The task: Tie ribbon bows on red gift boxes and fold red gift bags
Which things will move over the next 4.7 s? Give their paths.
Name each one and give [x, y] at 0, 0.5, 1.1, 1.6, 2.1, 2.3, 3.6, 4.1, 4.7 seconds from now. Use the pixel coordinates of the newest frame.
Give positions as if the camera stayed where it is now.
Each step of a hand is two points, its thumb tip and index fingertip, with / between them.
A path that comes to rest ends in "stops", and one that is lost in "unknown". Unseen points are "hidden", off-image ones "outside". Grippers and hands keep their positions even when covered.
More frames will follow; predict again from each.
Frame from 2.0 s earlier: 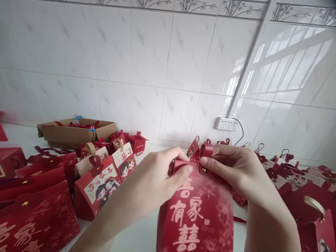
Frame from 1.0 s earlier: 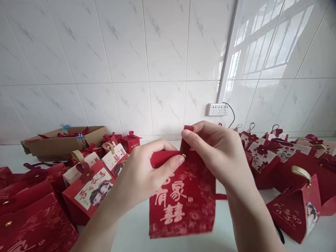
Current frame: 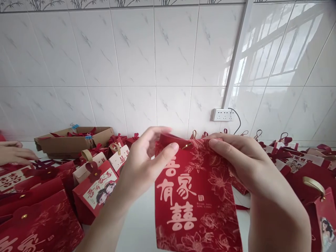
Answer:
red floral gift bag with calligraphy and loop handle: [195, 196] [201, 208] [203, 205] [194, 186] [190, 189] [191, 182] [176, 197] [182, 200] [176, 196]
left hand: [177, 142]/[172, 133] [184, 146]/[178, 149] [188, 154]/[181, 151] [184, 156]/[188, 140] [186, 151]/[184, 143] [184, 147]/[181, 149] [175, 148]/[175, 157] [180, 150]/[179, 157] [179, 150]/[178, 157]
right hand: [206, 140]/[209, 162] [198, 148]/[201, 170] [198, 147]/[197, 165] [199, 150]/[193, 140] [196, 152]/[189, 149] [197, 147]/[192, 146] [189, 159]/[177, 150] [191, 157]/[180, 150] [191, 155]/[182, 156]

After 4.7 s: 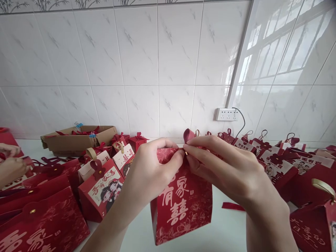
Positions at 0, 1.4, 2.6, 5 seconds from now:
red floral gift bag with calligraphy and loop handle: [182, 195] [180, 191] [184, 186] [211, 154]
left hand: [184, 148]/[183, 156] [184, 152]/[182, 155] [181, 148]/[179, 155] [210, 169]/[194, 139]
right hand: [196, 154]/[188, 155] [195, 156]/[191, 155] [200, 144]/[197, 147] [206, 125]/[205, 138]

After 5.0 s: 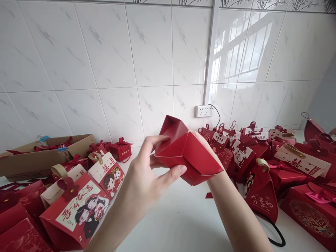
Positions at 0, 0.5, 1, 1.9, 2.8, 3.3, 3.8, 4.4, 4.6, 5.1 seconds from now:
red floral gift bag with calligraphy and loop handle: [186, 153] [173, 180] [170, 187] [171, 191] [166, 194] [165, 193] [165, 192] [166, 200] [166, 197] [167, 197]
left hand: [184, 168]/[169, 141] [166, 149]/[161, 146] [164, 153]/[167, 151] [162, 153]/[164, 163] [158, 153]/[160, 160] [158, 152]/[160, 159] [154, 151]/[159, 153] [157, 152]/[165, 150] [156, 152]/[162, 153] [157, 155]/[162, 158]
right hand: [182, 125]/[182, 137] [173, 145]/[175, 152] [172, 148]/[175, 161] [171, 162]/[174, 160] [169, 162]/[166, 157] [169, 159]/[165, 154] [169, 153]/[166, 158] [176, 156]/[166, 160] [174, 154]/[166, 157] [170, 161]/[166, 156]

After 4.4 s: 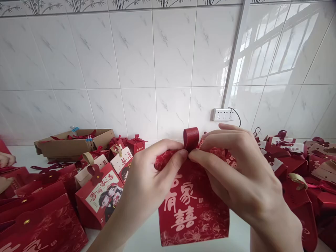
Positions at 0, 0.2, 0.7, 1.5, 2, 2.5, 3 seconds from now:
red floral gift bag with calligraphy and loop handle: [193, 197] [193, 195] [195, 195] [195, 189] [213, 194] [219, 204] [210, 206]
left hand: [183, 150]/[190, 149] [182, 150]/[187, 152] [185, 153]/[189, 156] [192, 172]/[199, 166] [195, 179]/[197, 175] [204, 190]/[199, 191] [193, 173]/[196, 173]
right hand: [204, 156]/[193, 159] [201, 154]/[192, 156] [198, 160]/[194, 155] [206, 182]/[202, 179] [208, 182]/[210, 181] unknown

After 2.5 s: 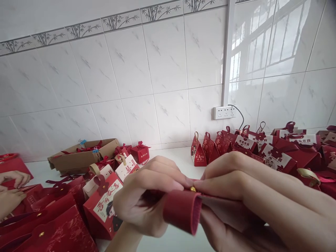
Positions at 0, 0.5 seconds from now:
left hand: [189, 196]/[185, 197] [184, 179]/[185, 179]

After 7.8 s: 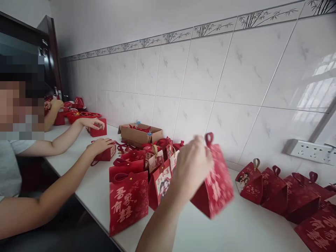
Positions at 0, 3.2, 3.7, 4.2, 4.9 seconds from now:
red floral gift bag with calligraphy and loop handle: [213, 182] outside [330, 250] [324, 237] outside
left hand: [206, 151]/[204, 147] [323, 211]/[315, 205] [304, 188]/[301, 191] [309, 190]/[295, 188] [305, 190]/[301, 199]

